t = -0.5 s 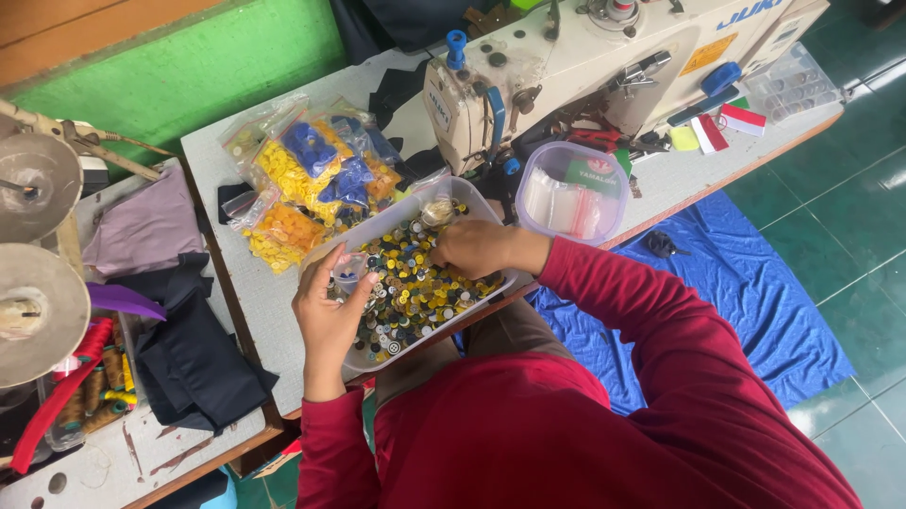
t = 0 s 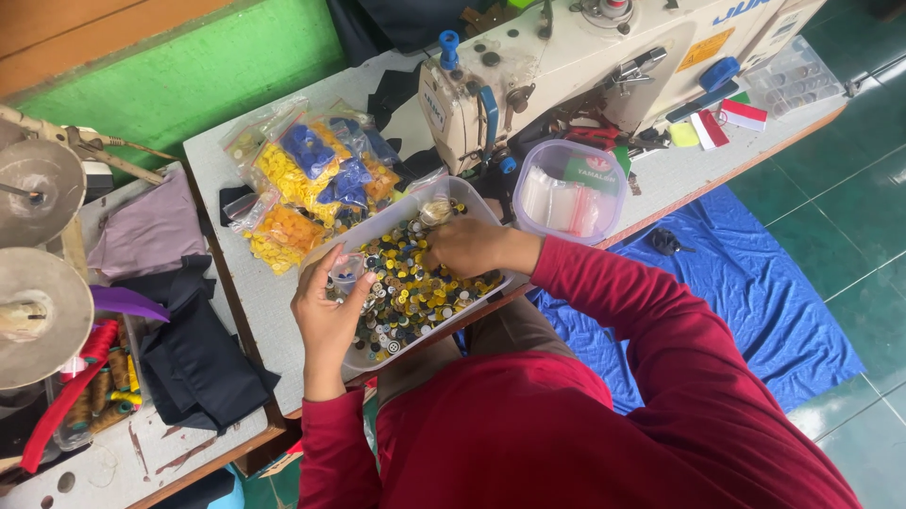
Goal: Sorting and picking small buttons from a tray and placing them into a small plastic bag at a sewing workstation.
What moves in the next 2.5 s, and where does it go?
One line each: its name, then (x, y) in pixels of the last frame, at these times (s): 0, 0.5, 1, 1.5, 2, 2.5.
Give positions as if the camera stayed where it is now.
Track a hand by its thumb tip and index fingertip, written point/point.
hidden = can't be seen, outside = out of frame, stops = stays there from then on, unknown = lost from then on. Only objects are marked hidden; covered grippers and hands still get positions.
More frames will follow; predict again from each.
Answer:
right hand: (447, 262)/(443, 268) (451, 270)/(448, 273) (433, 266)/(427, 267) (437, 271)/(441, 274) (445, 273)/(447, 269) (357, 257)/(356, 257)

